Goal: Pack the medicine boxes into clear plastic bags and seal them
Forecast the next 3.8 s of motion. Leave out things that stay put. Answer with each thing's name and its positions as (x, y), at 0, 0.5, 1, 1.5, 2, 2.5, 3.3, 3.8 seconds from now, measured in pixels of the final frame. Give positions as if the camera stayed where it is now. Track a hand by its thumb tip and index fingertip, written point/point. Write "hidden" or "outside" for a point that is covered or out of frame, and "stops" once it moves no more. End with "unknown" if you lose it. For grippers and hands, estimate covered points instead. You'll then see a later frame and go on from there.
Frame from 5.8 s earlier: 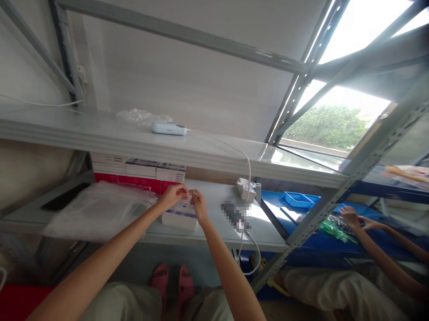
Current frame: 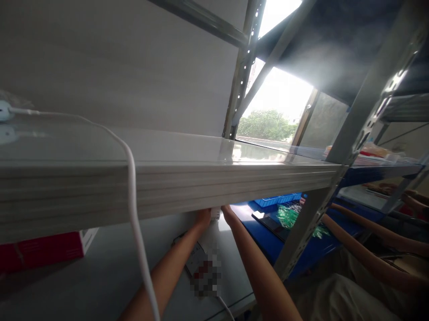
first stack of medicine boxes in a clear bag: (215, 213) (211, 204) (208, 195) stops
left hand: (210, 203)/(212, 200) (210, 214)/(211, 202) (178, 215)/(169, 195) outside unknown

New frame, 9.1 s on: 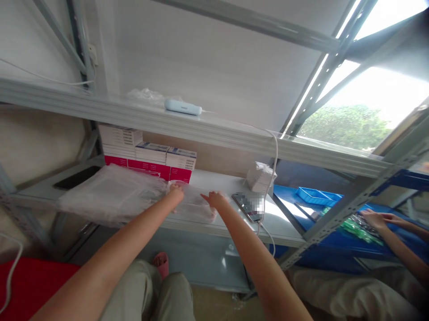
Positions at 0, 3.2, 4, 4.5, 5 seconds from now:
clear plastic bag: (193, 202) (203, 204) stops
second stack of white and blue medicine boxes: (119, 136) (122, 142) (149, 167) (173, 190) (206, 186)

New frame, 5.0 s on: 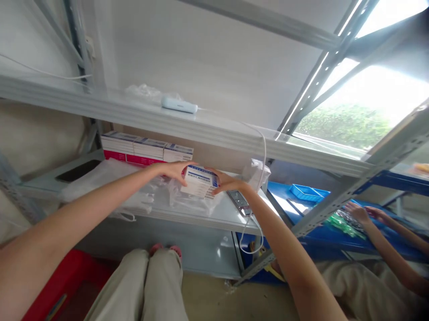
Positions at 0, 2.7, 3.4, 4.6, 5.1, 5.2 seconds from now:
clear plastic bag: (194, 201) (192, 194) (191, 193) stops
second stack of white and blue medicine boxes: (200, 182) (193, 185) (193, 192) stops
left hand: (185, 186)/(199, 165) (182, 171)/(180, 173) (171, 185)/(169, 191) (199, 169)/(200, 170) (188, 168)/(189, 171) (188, 168)/(189, 170)
right hand: (212, 196)/(203, 168) (208, 184)/(207, 181) (215, 192)/(212, 198) unknown

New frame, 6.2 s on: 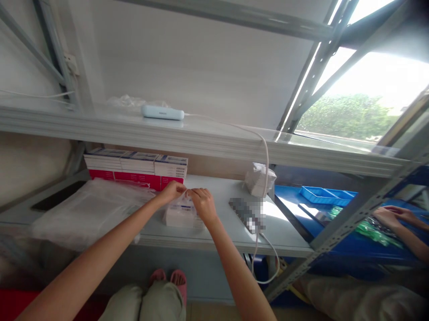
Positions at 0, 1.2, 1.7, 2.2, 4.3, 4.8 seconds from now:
clear plastic bag: (184, 212) (178, 224) (184, 311) outside (261, 177) (261, 177)
second stack of white and blue medicine boxes: (184, 215) (182, 227) outside outside (261, 177) (261, 177)
left hand: (187, 195)/(188, 196) (181, 241)/(177, 240) unknown
right hand: (190, 195)/(186, 193) (199, 220)/(196, 223) outside outside unknown

